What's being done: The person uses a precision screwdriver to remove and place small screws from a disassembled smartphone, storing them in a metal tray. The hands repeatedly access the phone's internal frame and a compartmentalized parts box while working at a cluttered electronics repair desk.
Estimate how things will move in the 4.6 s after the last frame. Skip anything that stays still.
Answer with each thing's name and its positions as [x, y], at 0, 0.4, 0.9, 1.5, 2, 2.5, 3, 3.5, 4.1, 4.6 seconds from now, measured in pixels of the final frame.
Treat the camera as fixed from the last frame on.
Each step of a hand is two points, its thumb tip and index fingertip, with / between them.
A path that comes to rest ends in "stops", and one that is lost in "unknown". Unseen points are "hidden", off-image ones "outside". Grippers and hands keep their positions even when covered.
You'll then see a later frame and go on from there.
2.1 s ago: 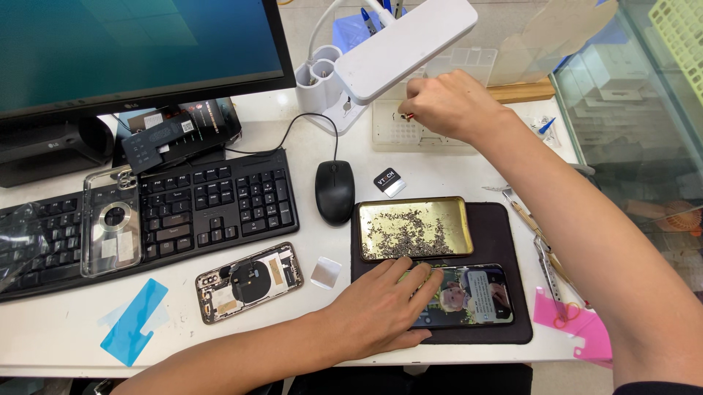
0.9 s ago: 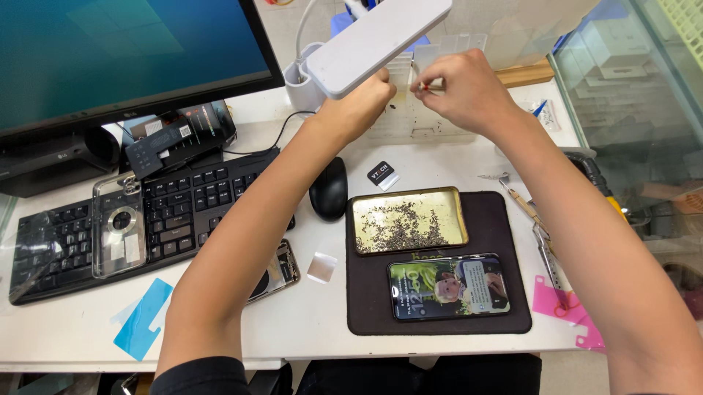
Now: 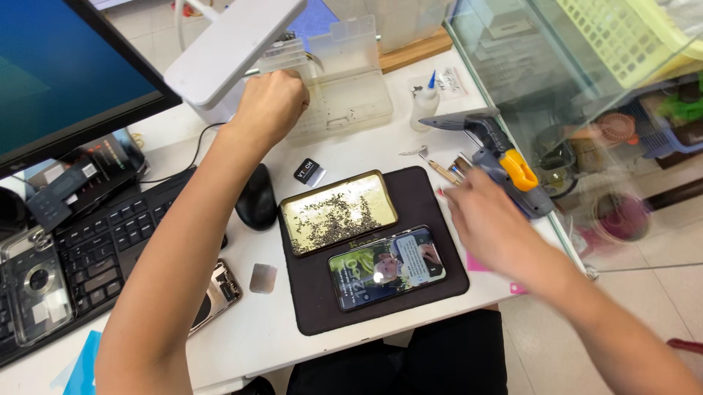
brass precision screwdriver with red cap: [445, 197] [442, 219] stops
curved metal tweezers: [463, 212] [463, 212] [456, 164] [315, 98] [315, 95] [316, 96] [314, 95] [310, 92] [317, 99] [405, 255]
left hand: [296, 100]/[297, 103] [297, 99]/[303, 96] [283, 103]/[301, 98] [279, 104]/[301, 95] [281, 104]/[297, 90] [280, 103]/[298, 90] [277, 101]/[292, 91] [283, 99]/[292, 90] [281, 111]/[282, 84] [359, 277]/[343, 256]
right hand: [449, 207]/[443, 191] [468, 209]/[472, 204] [460, 168]/[458, 156] [330, 104]/[317, 88] [336, 104]/[328, 89] [330, 100]/[319, 86] [330, 102]/[318, 85] [330, 97]/[313, 80] [325, 108]/[310, 98] [408, 266]/[389, 260]

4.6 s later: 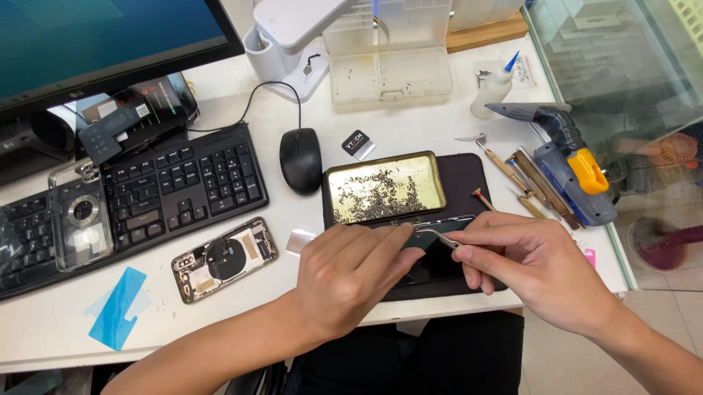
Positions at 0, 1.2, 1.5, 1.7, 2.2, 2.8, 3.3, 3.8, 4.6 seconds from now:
curved metal tweezers: [449, 242] [508, 206] [507, 193] stops
tiny metal phone bracket: hidden [426, 277] [449, 291] [449, 301] [465, 295] [510, 268] [475, 265] hidden hidden
left hand: [416, 254]/[405, 229] [427, 288]/[425, 272] [442, 300]/[444, 293] [446, 314]/[448, 308] [465, 308]/[463, 305] [426, 283]/[413, 220] [424, 247]/[409, 221] [418, 233]/[407, 218] [419, 237]/[405, 222]
right hand: [464, 252]/[442, 243] [498, 218]/[491, 199] [464, 321]/[458, 292] [469, 327]/[459, 298] [469, 313]/[475, 296] [518, 266]/[528, 262] [485, 269]/[486, 257] [451, 246]/[435, 233] [448, 258]/[433, 241]

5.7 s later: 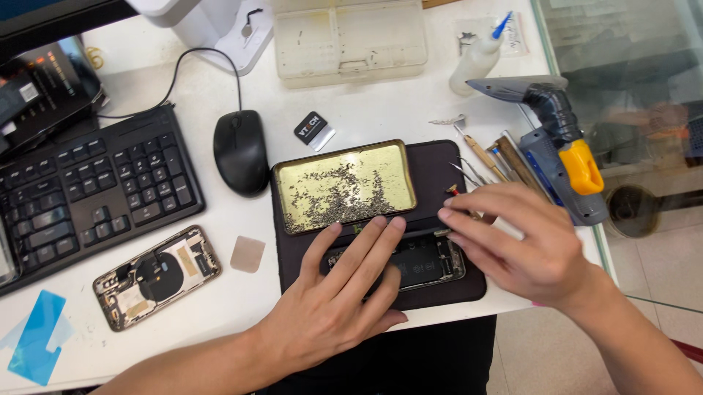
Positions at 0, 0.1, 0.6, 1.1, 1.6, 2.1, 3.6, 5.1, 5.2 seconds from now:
brass precision screwdriver with red cap: [455, 192] [455, 192] [455, 192] [455, 192] [455, 192] [455, 192] [455, 192] [486, 191] [509, 197]
curved metal tweezers: [469, 176] [469, 176] [480, 184] [506, 192] [443, 272] [441, 271] [474, 265] hidden [503, 215]
left hand: [402, 311]/[384, 270] [397, 310]/[382, 271] [388, 304]/[380, 259] [392, 298]/[380, 252] [391, 300]/[381, 255] [389, 300]/[379, 255] [390, 298]/[385, 249] [390, 292]/[382, 248] [390, 291]/[388, 242]
right hand: [462, 229]/[454, 209] [487, 217]/[486, 194] [482, 203]/[487, 184] [497, 194]/[503, 172] [444, 277]/[438, 257] [436, 271]/[426, 253] [477, 265]/[469, 247] [502, 224]/[504, 204] [530, 202]/[533, 182]

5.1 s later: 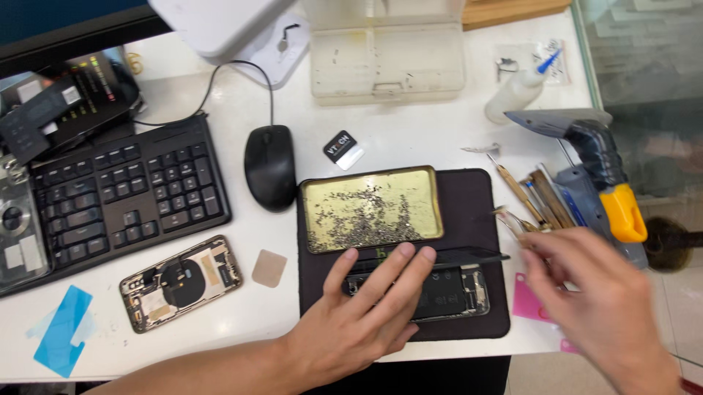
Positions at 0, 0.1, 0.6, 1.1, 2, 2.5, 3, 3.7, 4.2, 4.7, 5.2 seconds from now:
brass precision screwdriver with red cap: [516, 226] [541, 235] [448, 131] [435, 172] [389, 210] [396, 208] [399, 210] [395, 232] [395, 229] [395, 220] [396, 216]
smartphone with liftable black screen: [423, 283] [420, 283] [420, 276] [403, 270] stops
left hand: [409, 322]/[405, 278] [410, 322]/[412, 273] [401, 318]/[409, 279] [391, 313]/[418, 266] [395, 312]/[420, 262] [397, 317]/[421, 266] [394, 311]/[423, 265] [407, 302]/[424, 266] [404, 294]/[425, 266] [405, 302]/[422, 268] [406, 302]/[423, 268]
right hand: [531, 261]/[535, 242] [564, 244]/[569, 223] [436, 133]/[434, 122] [425, 184]/[409, 171] [402, 211]/[367, 194] [400, 212]/[365, 192] [403, 213]/[372, 195] [404, 233]/[372, 216] [399, 235]/[365, 218] [400, 230]/[362, 215] [401, 221]/[370, 206]

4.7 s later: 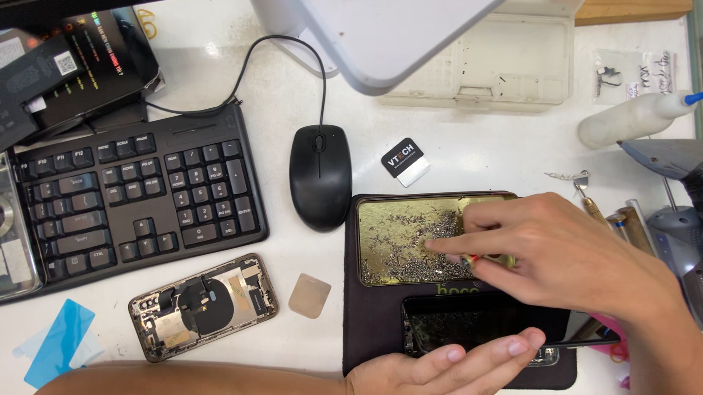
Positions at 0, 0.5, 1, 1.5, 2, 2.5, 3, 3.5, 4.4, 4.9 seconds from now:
brass precision screwdriver with red cap: [470, 258] [469, 250] [477, 270] [479, 258] [476, 282] [457, 285] [466, 260] [467, 269] [458, 285] [465, 279]
left hand: [491, 367]/[522, 334] [493, 368]/[522, 334] [493, 358]/[522, 331] [499, 362]/[521, 331] [495, 355]/[521, 332] [495, 354]/[522, 333] [488, 354]/[521, 332] [482, 351]/[518, 334] [495, 350]/[520, 336] [492, 350]/[522, 335]
right hand: [474, 269]/[427, 245] [473, 256]/[434, 233] [486, 273]/[445, 256] [484, 262]/[443, 240] [488, 286]/[448, 269] [467, 284]/[429, 268] [471, 268]/[426, 243] [477, 276]/[439, 252] [471, 296]/[432, 273] [476, 288]/[438, 266]

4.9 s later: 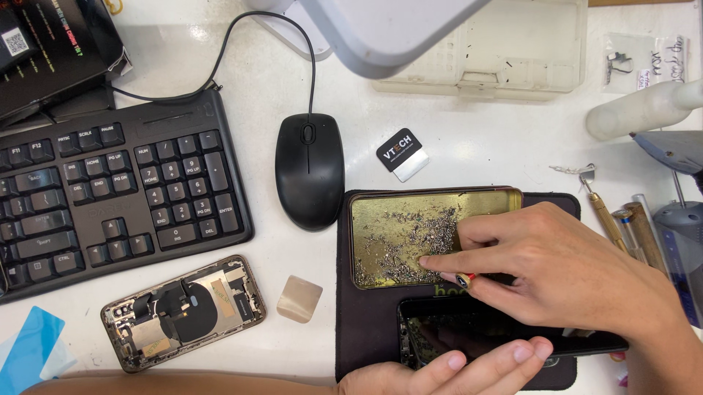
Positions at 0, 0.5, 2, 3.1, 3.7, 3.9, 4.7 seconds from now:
brass precision screwdriver with red cap: [465, 280] [466, 282] [496, 261] [498, 242] [510, 247] [513, 250] [559, 241]
left hand: [494, 356]/[527, 343] [494, 359]/[526, 344] [498, 352]/[522, 339] [505, 362]/[522, 337] [501, 357]/[517, 335] [501, 360]/[517, 336] [499, 374]/[512, 337]
right hand: [476, 289]/[436, 265] [477, 293]/[439, 267] [501, 266]/[467, 242] [506, 247]/[469, 219] [517, 251]/[477, 216] [520, 255]/[485, 225] [553, 245]/[526, 210]

